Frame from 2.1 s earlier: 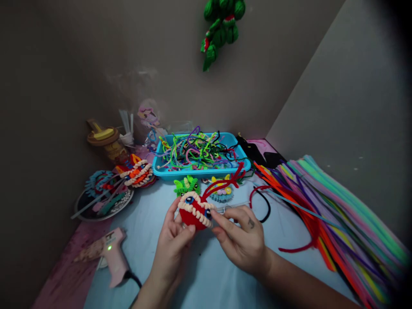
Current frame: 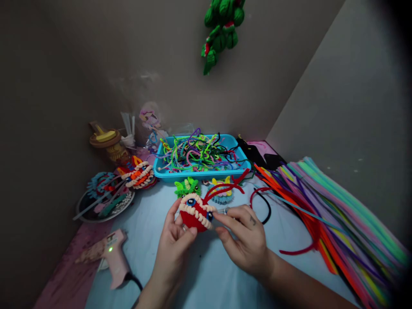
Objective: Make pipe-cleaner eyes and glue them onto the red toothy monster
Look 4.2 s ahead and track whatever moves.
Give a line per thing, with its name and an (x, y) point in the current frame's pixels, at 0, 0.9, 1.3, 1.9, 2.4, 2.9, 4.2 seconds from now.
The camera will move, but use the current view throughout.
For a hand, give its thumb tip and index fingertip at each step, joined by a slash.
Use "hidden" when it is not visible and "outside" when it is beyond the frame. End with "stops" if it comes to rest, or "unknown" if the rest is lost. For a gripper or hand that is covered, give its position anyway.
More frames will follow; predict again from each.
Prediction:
red toothy pipe-cleaner monster: (196, 213) (196, 214) (197, 214) (194, 212) (201, 215) (202, 219) (169, 217)
left hand: (197, 225)/(182, 199) (197, 224)/(182, 199) (197, 225)/(182, 199) (194, 226)/(178, 197) (210, 239)/(192, 202) (185, 211)/(191, 202) (169, 203)/(166, 211)
right hand: (222, 227)/(214, 215) (223, 228)/(215, 215) (220, 229)/(212, 219) (226, 221)/(220, 210) (213, 227)/(211, 202) (218, 230)/(211, 204) (222, 209)/(219, 210)

